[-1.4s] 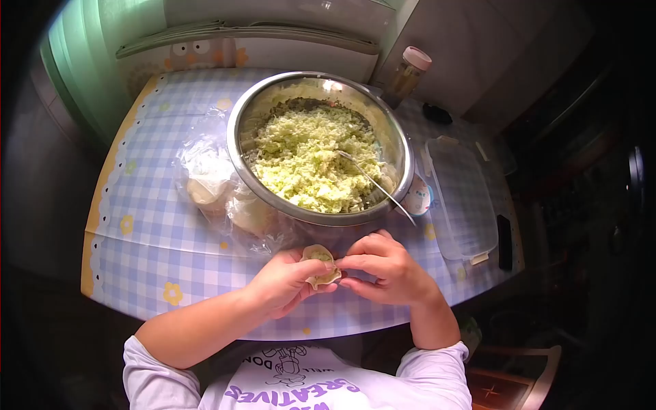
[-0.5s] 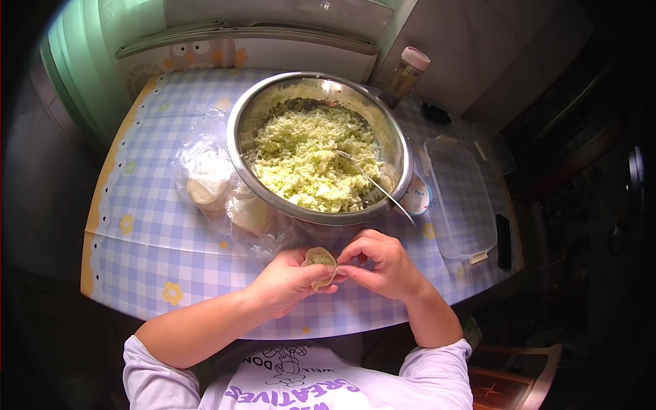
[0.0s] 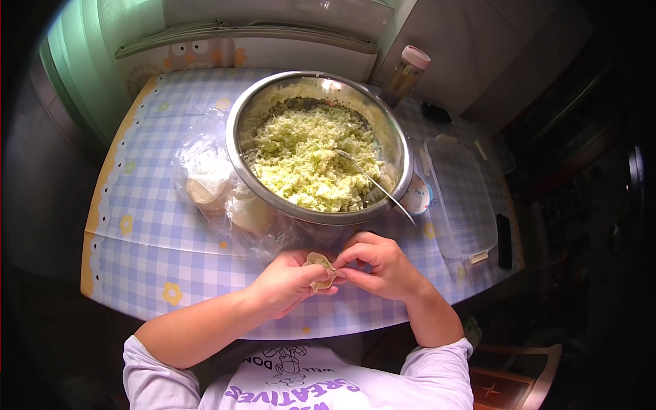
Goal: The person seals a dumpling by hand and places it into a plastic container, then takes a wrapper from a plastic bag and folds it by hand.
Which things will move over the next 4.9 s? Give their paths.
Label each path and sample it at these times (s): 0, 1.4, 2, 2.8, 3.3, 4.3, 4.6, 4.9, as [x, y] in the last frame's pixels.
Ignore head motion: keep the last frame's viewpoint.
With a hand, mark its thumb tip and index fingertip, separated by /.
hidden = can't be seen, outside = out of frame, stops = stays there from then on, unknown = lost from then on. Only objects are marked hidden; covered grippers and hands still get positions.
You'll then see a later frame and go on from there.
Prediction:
left hand: [332, 271]/[338, 267] [327, 265]/[335, 264] [325, 265]/[334, 267] [323, 268]/[331, 269] [328, 268]/[339, 266] [324, 273]/[334, 273] [324, 265]/[339, 267] [322, 260]/[335, 260]

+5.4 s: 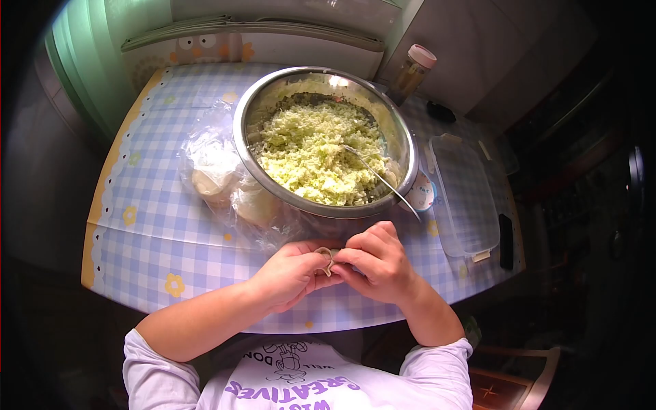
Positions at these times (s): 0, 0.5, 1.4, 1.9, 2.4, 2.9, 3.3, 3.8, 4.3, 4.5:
pleated dumpling: [329, 260] [332, 263] [325, 265] [323, 262] [324, 265] [321, 268] [320, 270] [322, 266] [318, 272] [316, 275]
left hand: [332, 259]/[344, 253] [328, 262]/[345, 255] [320, 246]/[340, 253] [319, 243]/[338, 250] [321, 247]/[342, 254] [326, 245]/[352, 256] [323, 238]/[352, 250] [317, 232]/[356, 243] [319, 233]/[359, 245] [318, 234]/[360, 251]
right hand: [338, 267]/[341, 259] [343, 267]/[345, 263] [339, 269]/[338, 262] [337, 273]/[336, 262] [338, 269]/[340, 264] [335, 272]/[334, 265] [336, 271]/[333, 265] [335, 277]/[331, 269] [331, 276]/[329, 268] [326, 275]/[324, 269]

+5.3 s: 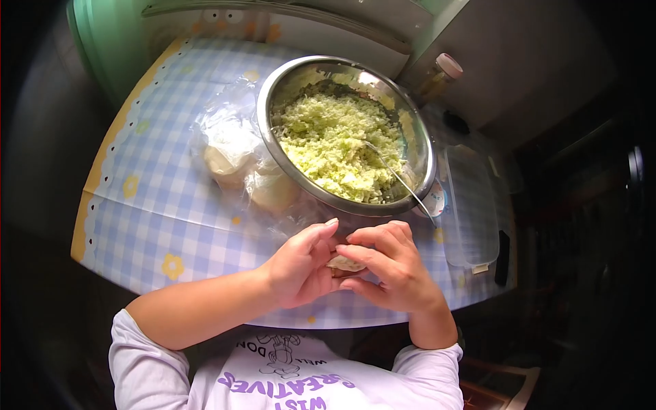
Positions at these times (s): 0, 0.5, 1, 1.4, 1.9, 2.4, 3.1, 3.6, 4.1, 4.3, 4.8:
pleated dumpling: [346, 263] [353, 265] [418, 284] [467, 174] [445, 166] [448, 171] stops
left hand: [333, 222]/[371, 245] [335, 220]/[372, 243] [350, 238]/[371, 249] [353, 255]/[371, 257] [352, 259]/[369, 259] [353, 261]/[369, 259] [355, 269]/[356, 275] [354, 242]/[366, 249] [374, 148]/[355, 143] [382, 119]/[359, 126] [414, 101]/[423, 107]
right hand: [350, 281]/[347, 253] [362, 282]/[357, 252] [424, 298]/[428, 274] [463, 176]/[465, 175] [443, 164]/[446, 168] [453, 165]/[453, 170] [361, 287]/[359, 285] [424, 283]/[410, 282] [418, 152]/[417, 158] [408, 120]/[405, 119] [394, 70]/[366, 71]

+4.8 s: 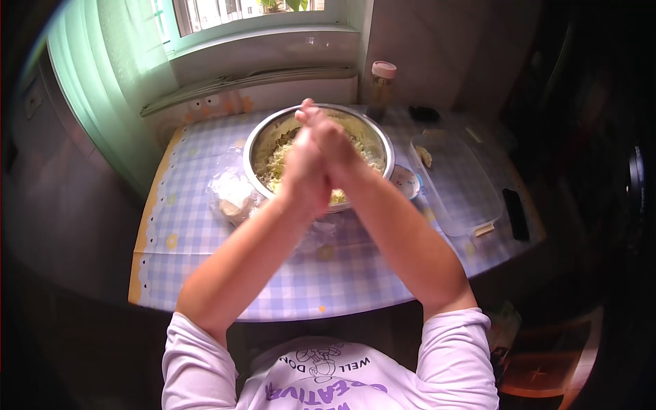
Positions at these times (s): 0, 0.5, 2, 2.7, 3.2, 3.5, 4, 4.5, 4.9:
clear plastic bag of wrappers: [249, 205] [249, 205] [260, 214] [254, 217] [254, 223] [253, 224] [259, 231] stops
left hand: [317, 121]/[333, 120] [242, 141]/[248, 132] [247, 226]/[244, 220] [252, 239]/[255, 234] [242, 237]/[248, 197] [247, 233]/[246, 206] [254, 230]/[258, 216] [251, 217]/[250, 213] [252, 220]/[251, 215]
right hand: [303, 107]/[298, 113] [307, 224]/[317, 212] [296, 263]/[301, 234] [297, 283]/[289, 275] [286, 274]/[303, 257] [286, 275]/[299, 250] [288, 261]/[293, 230] [291, 259]/[296, 225] [292, 258]/[297, 223]

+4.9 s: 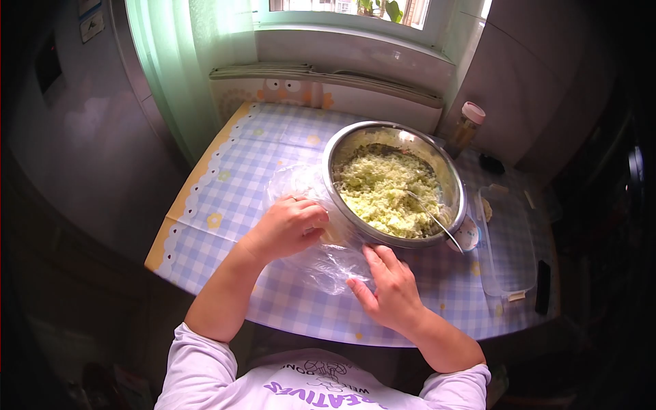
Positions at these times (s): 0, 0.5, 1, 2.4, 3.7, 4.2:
clear plastic bag of wrappers: [320, 246] [318, 244] [317, 246] [323, 245] [321, 213] [324, 219]
round dough wrapper: [330, 233] [327, 228] [343, 251] [417, 282] stops
left hand: [318, 230]/[320, 224] [315, 217]/[316, 212] [333, 240]/[336, 235] [284, 238]/[308, 234] [311, 201]/[309, 184] [324, 191]/[315, 180]
right hand: [352, 282]/[368, 249] [354, 282]/[369, 249] [340, 317]/[333, 294] [356, 312]/[339, 301] [346, 284]/[357, 248] [351, 285]/[361, 252]

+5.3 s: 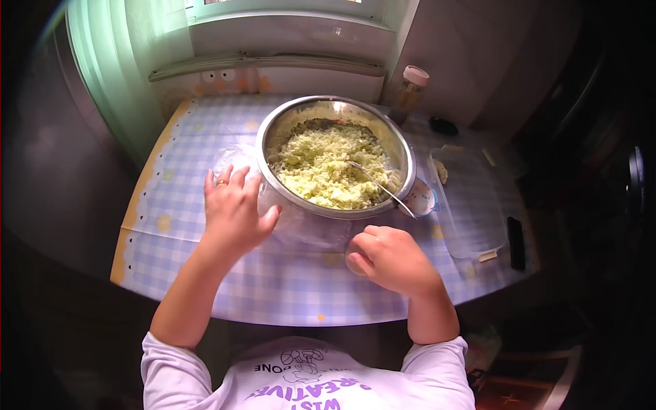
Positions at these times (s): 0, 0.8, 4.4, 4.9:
clear plastic bag of wrappers: [272, 203] [256, 191] stops
round dough wrapper: [358, 260] [354, 266] [345, 255] [346, 239]
left hand: [274, 206]/[258, 173] [338, 272]/[340, 266] unknown
right hand: [355, 258]/[359, 249] [359, 264]/[369, 246] [347, 245]/[338, 242] [355, 234]/[348, 227]

